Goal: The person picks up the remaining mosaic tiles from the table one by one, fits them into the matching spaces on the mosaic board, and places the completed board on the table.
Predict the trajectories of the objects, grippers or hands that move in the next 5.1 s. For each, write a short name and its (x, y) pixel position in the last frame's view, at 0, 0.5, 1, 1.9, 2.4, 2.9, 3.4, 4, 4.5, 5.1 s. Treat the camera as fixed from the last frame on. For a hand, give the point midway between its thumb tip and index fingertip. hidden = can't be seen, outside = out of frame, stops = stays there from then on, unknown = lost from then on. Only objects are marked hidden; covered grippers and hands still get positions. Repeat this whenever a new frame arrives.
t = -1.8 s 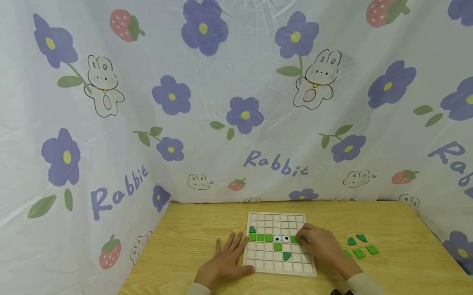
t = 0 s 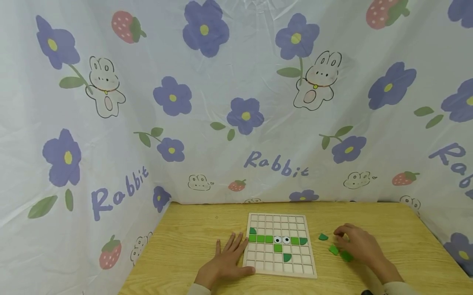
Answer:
dark green quarter-circle tile: (323, 237) (323, 237) (322, 237) (319, 236) (317, 236) (312, 238) (307, 243) (303, 247) stops
right hand: (324, 236) (315, 236) (315, 237) (311, 236) (309, 234) (304, 236) (299, 239) (296, 243) stops

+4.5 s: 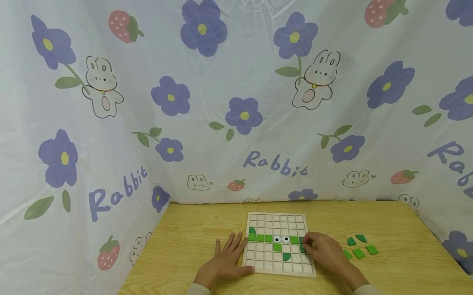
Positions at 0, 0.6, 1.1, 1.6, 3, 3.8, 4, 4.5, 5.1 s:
right hand: (294, 245) (294, 246) (294, 247) (295, 248) (327, 244) (333, 253) stops

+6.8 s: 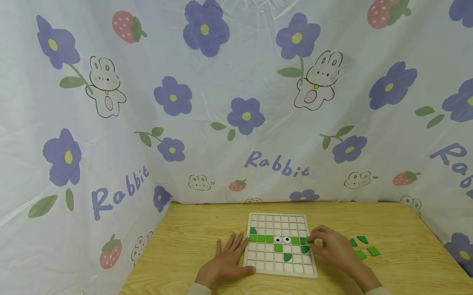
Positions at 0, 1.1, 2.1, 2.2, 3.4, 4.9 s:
light green square tile: (309, 243) (297, 249) stops
right hand: (301, 243) (288, 250) (288, 251) (289, 251) (318, 243) (323, 252)

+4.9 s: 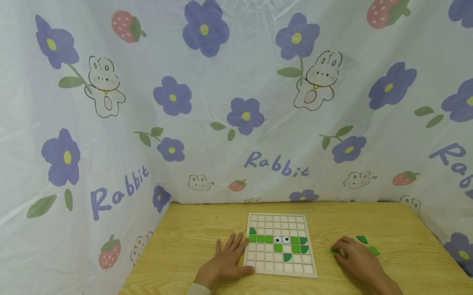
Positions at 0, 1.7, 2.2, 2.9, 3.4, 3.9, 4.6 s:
light green square tile: (335, 250) (327, 249) (318, 245) (305, 244) (296, 246) (292, 247) (286, 248)
right hand: (322, 252) (316, 249) (307, 245) (297, 244) (289, 244) (283, 246) (278, 248)

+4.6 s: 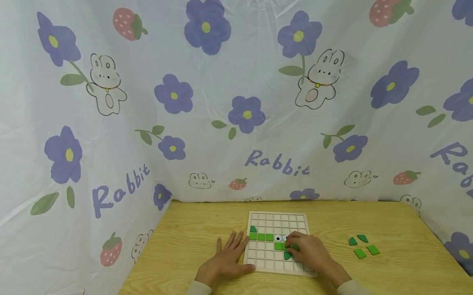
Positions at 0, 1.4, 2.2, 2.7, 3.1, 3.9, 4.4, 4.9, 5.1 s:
right hand: (278, 247) (282, 248) (304, 245) (328, 244) (345, 246) (361, 253) (365, 257) stops

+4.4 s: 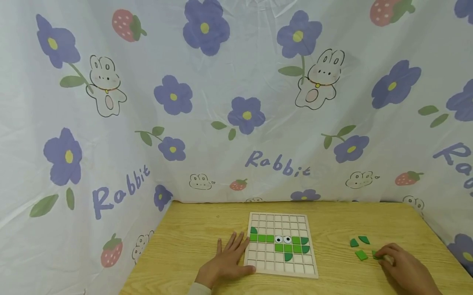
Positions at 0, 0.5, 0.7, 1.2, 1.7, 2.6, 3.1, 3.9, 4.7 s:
light green square tile: (376, 254) (376, 255) (376, 255) (376, 255) (372, 255) (359, 251) (347, 249) (328, 242) (307, 240)
right hand: (366, 259) (367, 258) (366, 257) (367, 257) (363, 257) (350, 253) (338, 251) (319, 244) (301, 243)

